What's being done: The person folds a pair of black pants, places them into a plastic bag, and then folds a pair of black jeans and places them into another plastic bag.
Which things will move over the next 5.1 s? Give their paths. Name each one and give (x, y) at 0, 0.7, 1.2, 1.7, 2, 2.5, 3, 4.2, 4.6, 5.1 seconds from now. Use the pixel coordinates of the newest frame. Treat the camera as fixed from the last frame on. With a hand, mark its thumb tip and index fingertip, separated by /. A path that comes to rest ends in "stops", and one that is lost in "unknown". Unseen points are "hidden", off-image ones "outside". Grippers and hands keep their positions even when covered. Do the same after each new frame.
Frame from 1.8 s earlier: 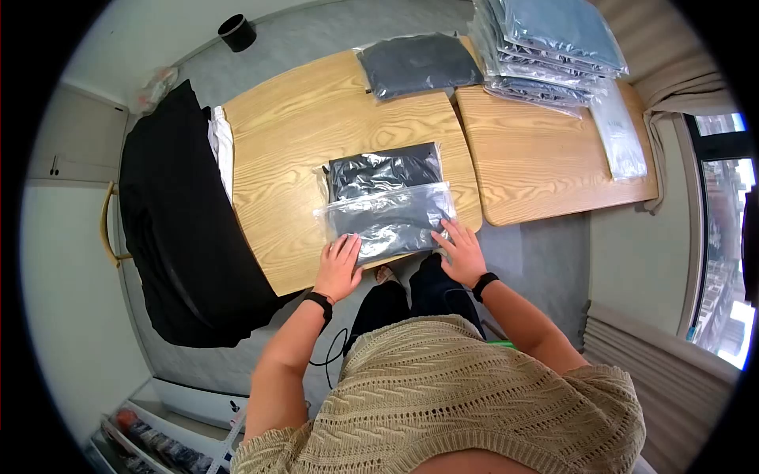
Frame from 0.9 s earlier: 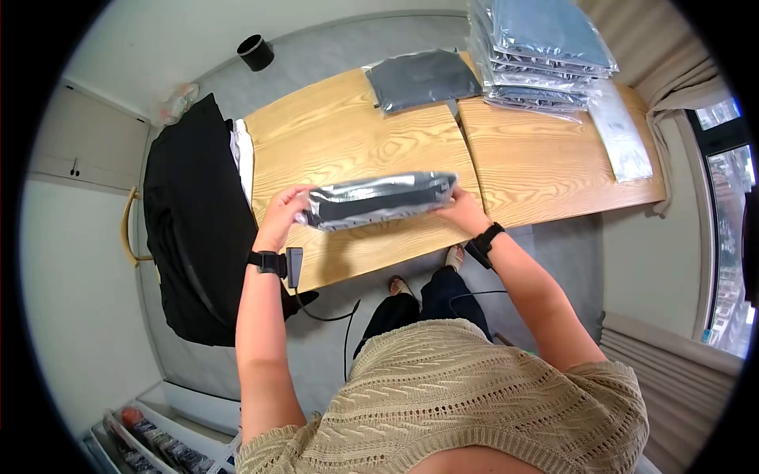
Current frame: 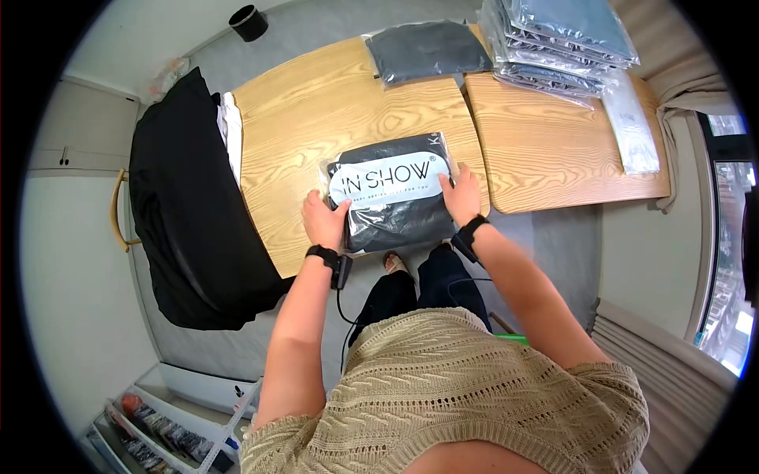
black pants in clear IN SHOW plastic bag: (391, 193) (392, 188) (391, 189) (390, 190) (391, 188) (392, 194) (392, 192) (433, 45) stops
left hand: (346, 199)/(321, 193) (390, 190)/(384, 162) (390, 190)/(385, 160) (384, 192)/(375, 156) (383, 192)/(376, 156) (320, 197)/(313, 190) (356, 222)/(344, 204) (396, 57)/(386, 48) (318, 105)/(300, 95) (252, 241)/(245, 245)
right hand: (439, 176)/(454, 166) (398, 191)/(395, 166) (399, 191)/(396, 165) (407, 194)/(400, 159) (406, 194)/(399, 160) (450, 172)/(466, 158) (437, 192)/(448, 183) (496, 96)/(496, 84) (467, 87)/(463, 80) (391, 159)/(387, 151)

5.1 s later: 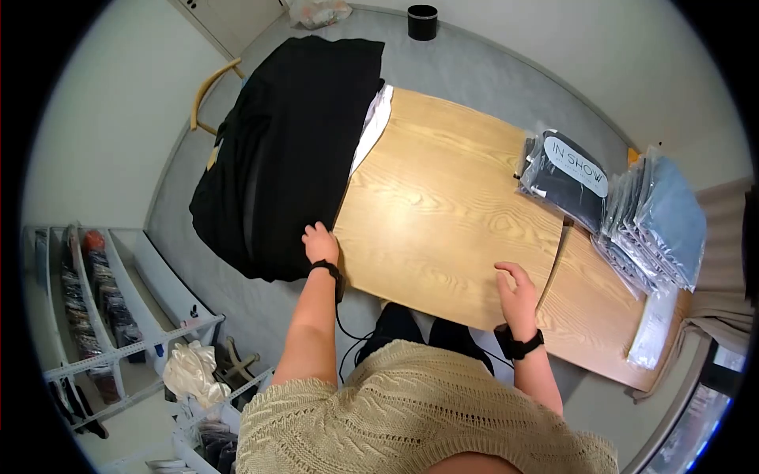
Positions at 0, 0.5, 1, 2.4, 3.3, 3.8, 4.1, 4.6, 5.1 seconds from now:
black pants: (302, 160) (296, 157) (339, 169) (421, 350) (539, 397) (548, 403) (579, 406) (576, 397) (563, 408)
left hand: (329, 229)/(320, 227) (326, 252)/(326, 241) (352, 265)/(360, 256) (467, 393)/(486, 382) (541, 432)/(536, 411) (559, 406)/(562, 388) (586, 448)/(588, 436) (584, 453)/(593, 443) (559, 461)/(592, 450)
right hand: (502, 273)/(503, 264) (360, 265)/(367, 268) (430, 270)/(430, 266) (504, 350)/(535, 327) (596, 450)/(603, 441) (608, 456)/(614, 447) (608, 446)/(615, 436) (595, 449)/(599, 435) (593, 447)/(597, 436)

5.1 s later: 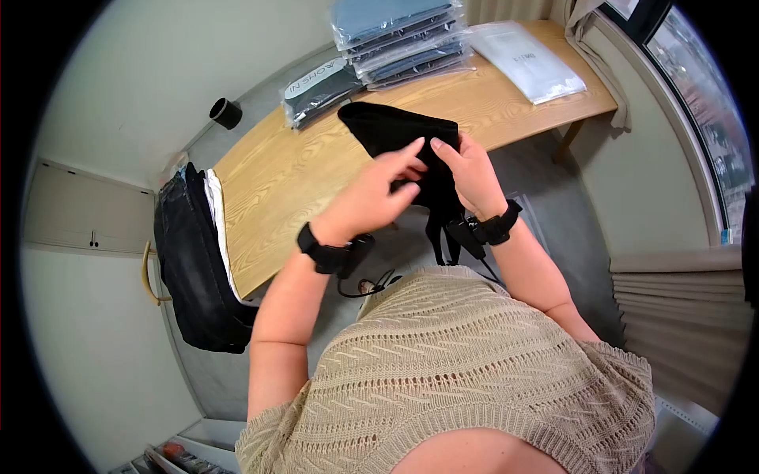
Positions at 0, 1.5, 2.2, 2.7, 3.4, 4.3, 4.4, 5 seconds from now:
black pants: (429, 172) (266, 174) (293, 196) (312, 182) (331, 178) (355, 165) (355, 163) (363, 157)
right hand: (434, 138)/(426, 131) (420, 212)/(417, 193) (482, 179)/(482, 167) (423, 110)/(433, 106) (459, 123)/(476, 116) (465, 91)/(471, 92) (462, 91)/(469, 91) (453, 83)/(456, 88)

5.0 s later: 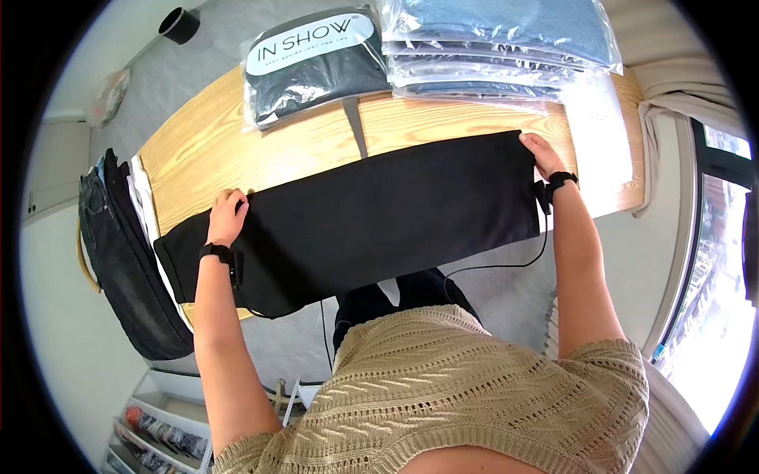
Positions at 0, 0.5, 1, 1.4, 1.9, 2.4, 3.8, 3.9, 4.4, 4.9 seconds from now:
black pants: (362, 219) (365, 215) (369, 212) (369, 210) (366, 203) (368, 206) (312, 232) (310, 231) (309, 239) (322, 240)
left hand: (245, 205)/(242, 195) (244, 202)/(239, 195) (240, 195)/(236, 189) (277, 185)/(273, 178) (275, 183)/(269, 176) (280, 261)/(258, 240) (189, 223)/(184, 220) (186, 223)/(182, 220) (271, 307)/(265, 282) (284, 304)/(286, 286)
right hand: (518, 136)/(515, 137) (519, 136)/(514, 137) (514, 133)/(519, 136) (516, 134)/(511, 133) (511, 127)/(512, 130) (515, 186)/(532, 196) (430, 188)/(448, 170) (430, 188)/(448, 170) (430, 186)/(449, 169) (346, 290)/(328, 269)

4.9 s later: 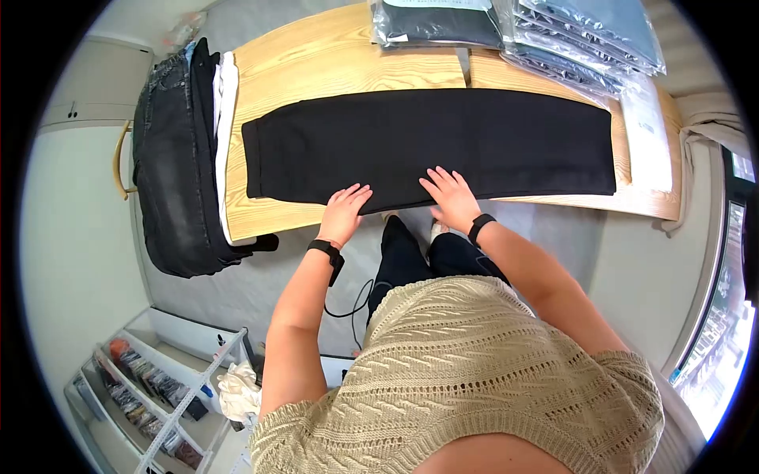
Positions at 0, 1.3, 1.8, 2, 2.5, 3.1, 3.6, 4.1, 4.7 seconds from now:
black pants: (427, 145) (441, 130) (483, 130) (483, 132) (479, 136) (454, 138) (451, 143) (456, 147) (482, 142)
left hand: (358, 212)/(369, 189) (351, 158)/(344, 162) (343, 159)/(332, 158) (338, 162)/(327, 160) (343, 164)/(334, 169) (346, 162)/(339, 166) (307, 187)/(307, 180) (329, 180)/(328, 164) (374, 152)/(366, 145)
right hand: (432, 206)/(423, 177) (520, 166)/(521, 158) (603, 193)/(601, 171) (609, 184)/(608, 172) (609, 167)/(612, 173) (615, 169)/(614, 172) (620, 172)/(622, 173) stops

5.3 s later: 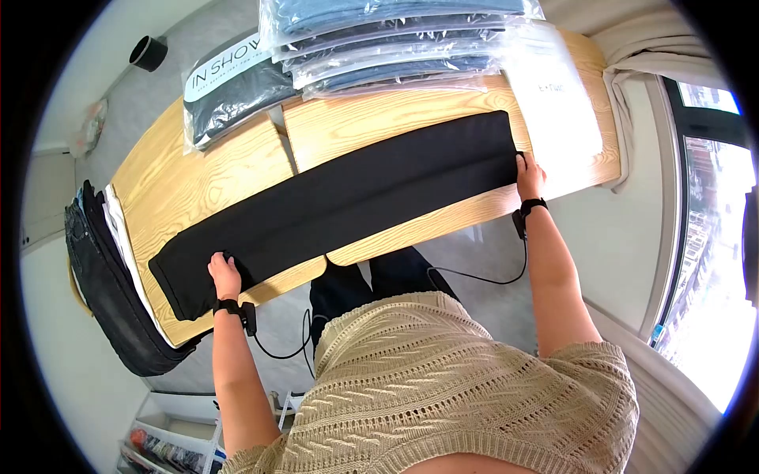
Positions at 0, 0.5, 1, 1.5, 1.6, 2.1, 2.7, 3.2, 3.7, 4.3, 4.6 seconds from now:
black pants: (330, 205) (322, 206) (325, 198) (288, 213) stops
right hand: (518, 152)/(522, 151) (510, 157)/(514, 170) (521, 150)/(518, 148) (283, 243)/(280, 223) (283, 246)/(279, 223) (274, 255)/(268, 230) (380, 233)/(359, 202) (405, 226)/(388, 195) (302, 255)/(277, 231) (231, 293)/(217, 276) (229, 295)/(217, 277)

